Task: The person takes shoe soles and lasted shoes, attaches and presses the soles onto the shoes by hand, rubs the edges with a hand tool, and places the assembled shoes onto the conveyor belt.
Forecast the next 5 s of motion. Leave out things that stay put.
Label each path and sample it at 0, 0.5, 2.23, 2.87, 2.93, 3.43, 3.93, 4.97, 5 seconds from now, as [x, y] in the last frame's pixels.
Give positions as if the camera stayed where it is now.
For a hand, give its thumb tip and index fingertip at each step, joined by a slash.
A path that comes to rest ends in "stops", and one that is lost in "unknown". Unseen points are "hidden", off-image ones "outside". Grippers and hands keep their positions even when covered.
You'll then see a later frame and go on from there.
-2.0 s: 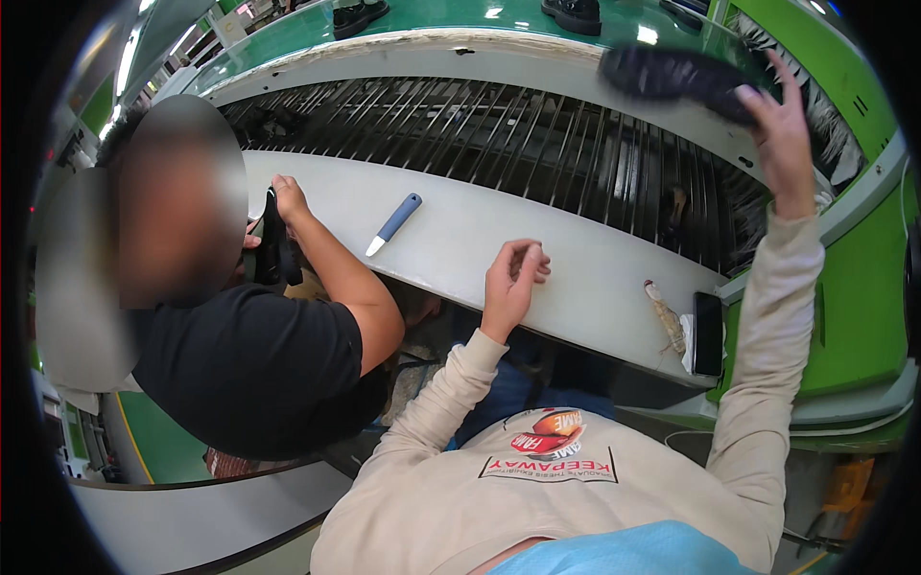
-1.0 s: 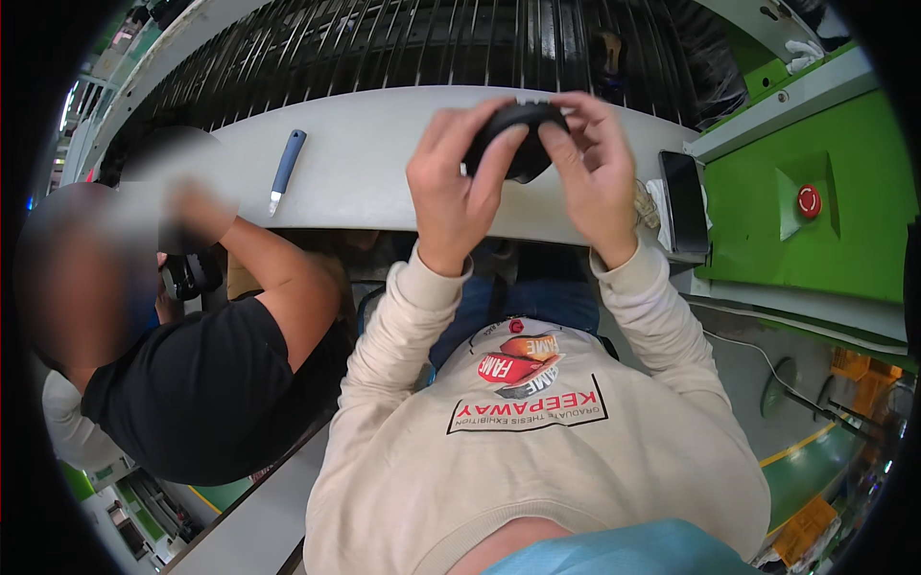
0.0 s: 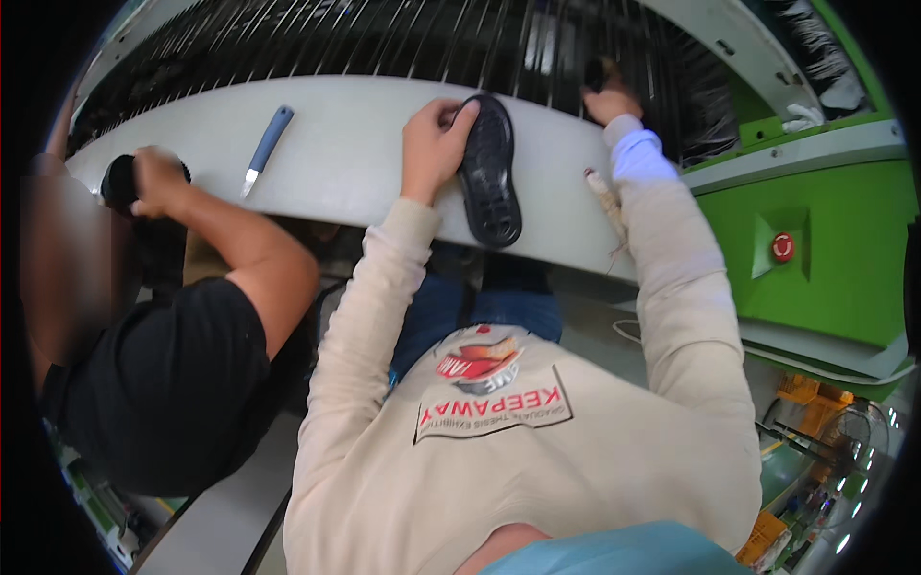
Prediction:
black rubber shoe sole: [489, 170] [487, 172] [514, 132] [510, 127] [509, 126] [506, 122] [523, 117] [503, 121] [503, 121]
glossy black buckle shoe on green last: [600, 75] [631, 94] [535, 228] [529, 227] [528, 227] [526, 224] [526, 216] [526, 224] [526, 224]
left hand: [472, 106]/[462, 108] [472, 110]/[465, 109] [572, 192]/[540, 103] unknown
right hand: [579, 87]/[607, 64] [634, 96]/[609, 89] [492, 285]/[547, 212] unknown

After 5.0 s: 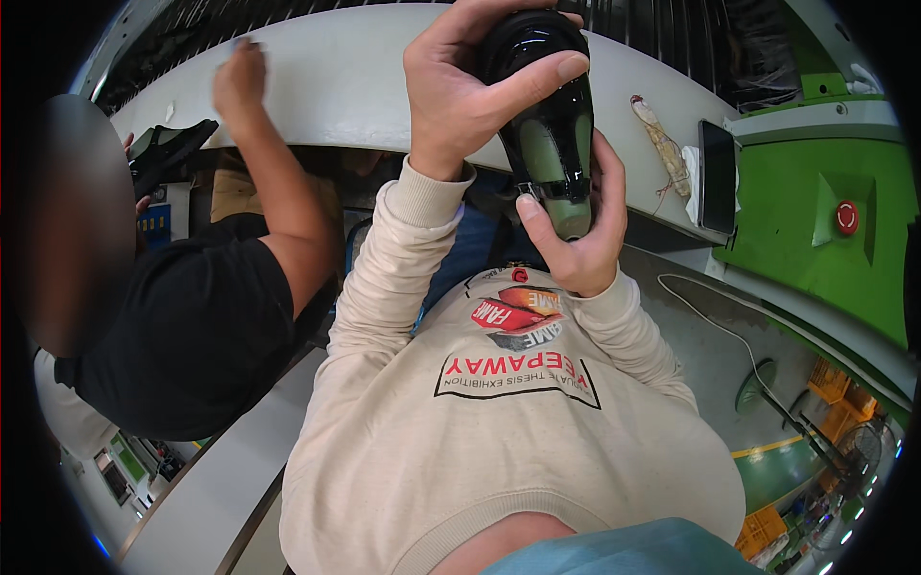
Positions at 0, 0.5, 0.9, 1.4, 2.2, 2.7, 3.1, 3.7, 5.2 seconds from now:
black rubber shoe sole: [524, 26] [525, 26] [525, 28] [518, 31] [509, 52] [561, 93] [560, 93] [525, 83] [535, 184]
glossy black buckle shoe on green last: [547, 129] [548, 129] [548, 130] [554, 133] [569, 142] [621, 126] [620, 127] [589, 111] [489, 215]
left hand: [583, 63]/outside [582, 59]/outside [585, 61]/outside [595, 87]/[584, 3] [586, 74]/[580, 15] [575, 118]/[549, 63] [565, 114]/[549, 75] [532, 109]/[517, 75] [405, 117]/[494, 122]
right hand: [527, 206]/[584, 125] [527, 204]/[585, 124] [527, 205]/[586, 124] [534, 205]/[590, 124] [545, 215]/[597, 135] [637, 170]/[623, 128] [639, 164]/[618, 126] [569, 177]/[621, 108] [540, 157]/[533, 129]

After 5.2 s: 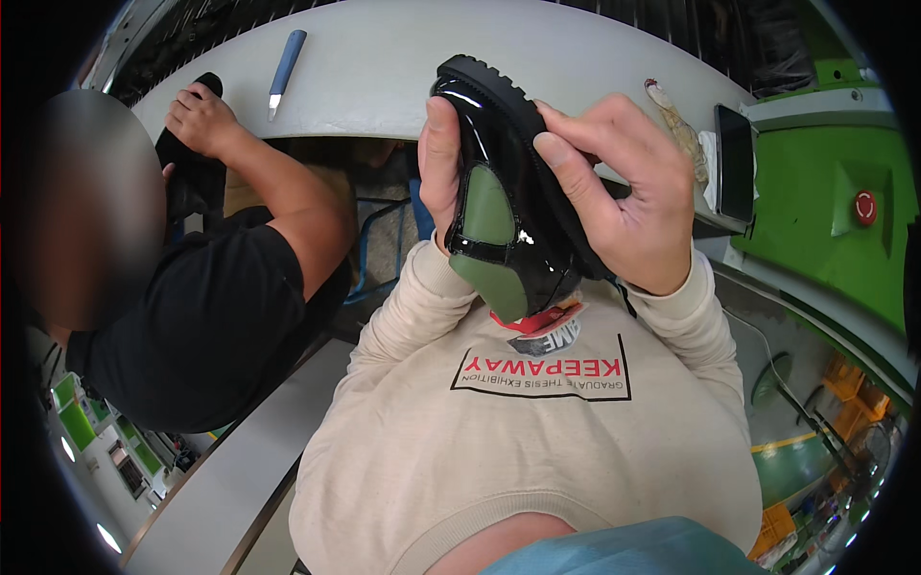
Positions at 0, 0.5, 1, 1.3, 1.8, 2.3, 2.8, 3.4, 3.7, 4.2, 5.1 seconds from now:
black rubber shoe sole: [547, 170] [545, 127] [604, 160] [624, 164] [656, 88] [661, 95] [670, 112] [676, 162] [685, 256] [667, 260] [709, 169]
glossy black buckle shoe on green last: [501, 201] [502, 165] [620, 110] [601, 84] [584, 102] [600, 111] [617, 123] [628, 188] [631, 269] [617, 287] [675, 209]
left hand: [413, 105]/[503, 108] [424, 71]/[455, 55] [541, 86]/[539, 63] [624, 155]/[584, 12] [613, 145]/[574, 57] [623, 163]/[573, 75] [627, 174]/[594, 82] [624, 227]/[601, 134] [639, 304]/[621, 214] [630, 315]/[603, 237] [686, 241]/[660, 158]
right hand: [552, 142]/[543, 113] [548, 233]/[551, 167] [664, 108]/[693, 65] [585, 103]/[583, 41] [738, 33]/outside [677, 41]/[586, 21] [689, 53]/[599, 43] [713, 131]/[607, 112] [765, 148]/[683, 205] [666, 173]/[642, 201] [733, 135]/[656, 84]

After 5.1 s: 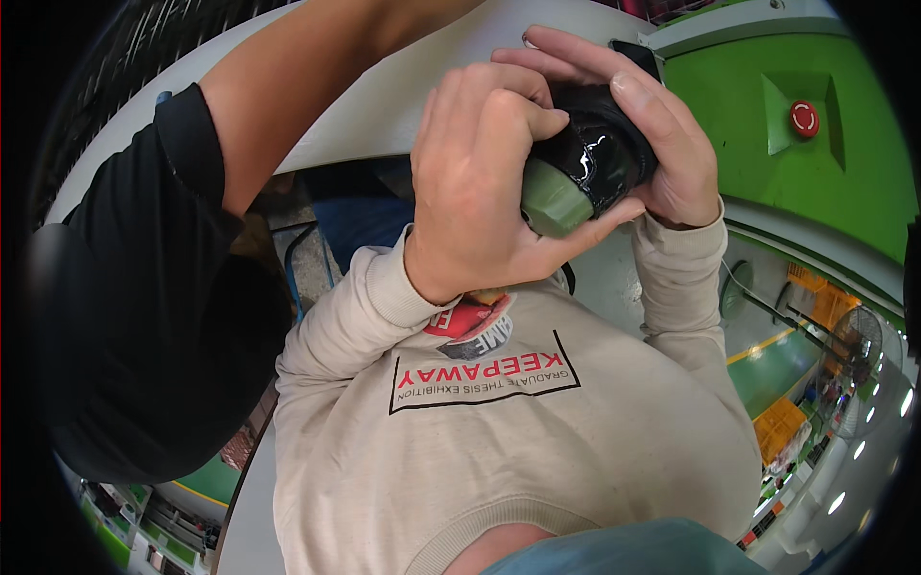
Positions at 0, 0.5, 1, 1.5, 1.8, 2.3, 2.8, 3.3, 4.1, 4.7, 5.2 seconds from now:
black rubber shoe sole: [616, 115] [632, 97] [591, 39] [603, 105] [579, 124] [366, 149] [395, 112] [379, 126] [407, 139] [419, 104] [416, 126]
glossy black buckle shoe on green last: [584, 167] [591, 139] [543, 87] [571, 156] [543, 178] [338, 94] [385, 73] [361, 87] [387, 103] [395, 81] [392, 92]
hand tool with beige wrapped handle: [573, 92] [573, 92] [573, 92] [573, 92] [573, 92] [573, 92] [573, 92] [573, 92] [573, 92] [563, 58] [555, 1]
left hand: [606, 196]/[553, 117] [614, 174]/[557, 95] [592, 123]/[497, 61] [602, 186]/[528, 122] [582, 220]/[502, 140] [244, 86]/[321, 50] [407, 127]/[338, 36] [410, 138]/[325, 40] [418, 159]/[325, 66] [401, 126]/[343, 32] [396, 141]/[337, 39]
right hand: [637, 72]/[538, 35] [647, 49]/[546, 18] [646, 25]/outside [641, 84]/[597, 69] [621, 111]/[568, 99] [436, 144]/[452, 44] [427, 102]/[419, 66] [422, 117]/[410, 103] [442, 140]/[427, 72] [547, 50]/[558, 17] unknown

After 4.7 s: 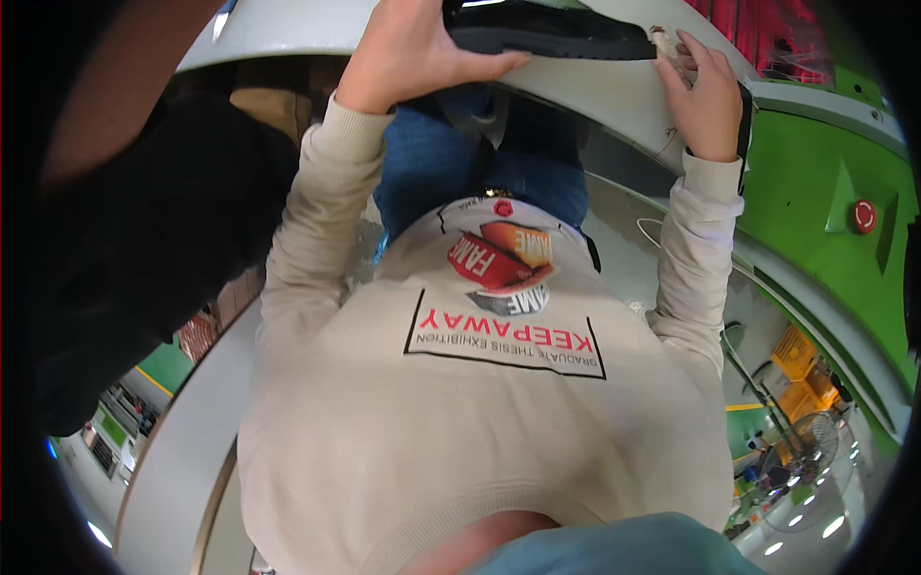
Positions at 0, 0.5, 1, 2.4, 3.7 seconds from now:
black rubber shoe sole: [547, 43] [549, 58] [510, 49] [603, 89] outside
glossy black buckle shoe on green last: [532, 13] [541, 17] [498, 23] [590, 57] hidden
hand tool with beige wrapped handle: [673, 66] [730, 21] [515, 3] [697, 47] [657, 54]
left hand: [519, 55]/outside [518, 64]/outside [531, 57]/outside [578, 84]/[611, 18] outside

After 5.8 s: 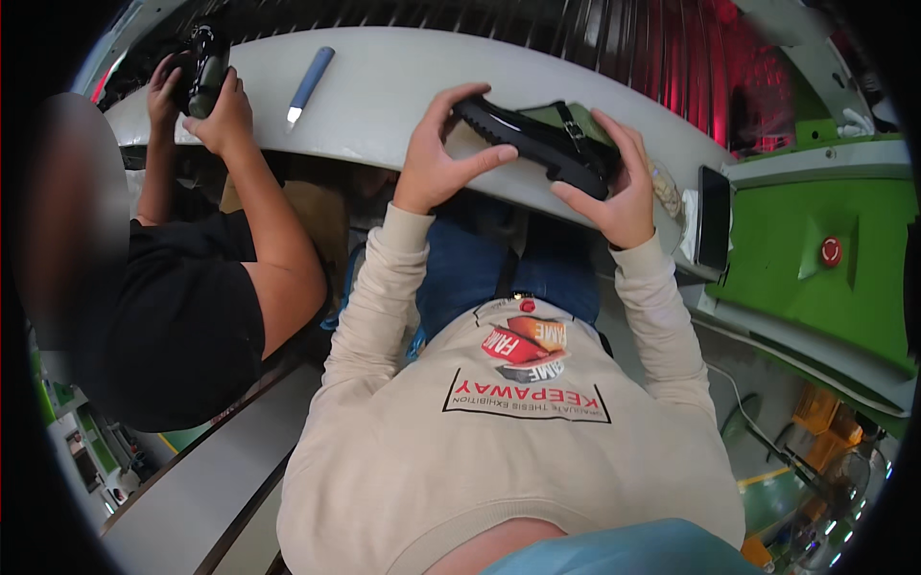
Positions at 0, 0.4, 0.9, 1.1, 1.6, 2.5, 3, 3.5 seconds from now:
glossy black buckle shoe on green last: [547, 129] outside hidden hidden hidden hidden hidden hidden
left hand: [511, 153]/[481, 85] [488, 130]/[478, 96] [512, 128]/[503, 109] [503, 128]/[493, 112] [477, 183]/[473, 179] [425, 340]/[427, 335] [420, 334]/[419, 329] [417, 343]/[405, 323]

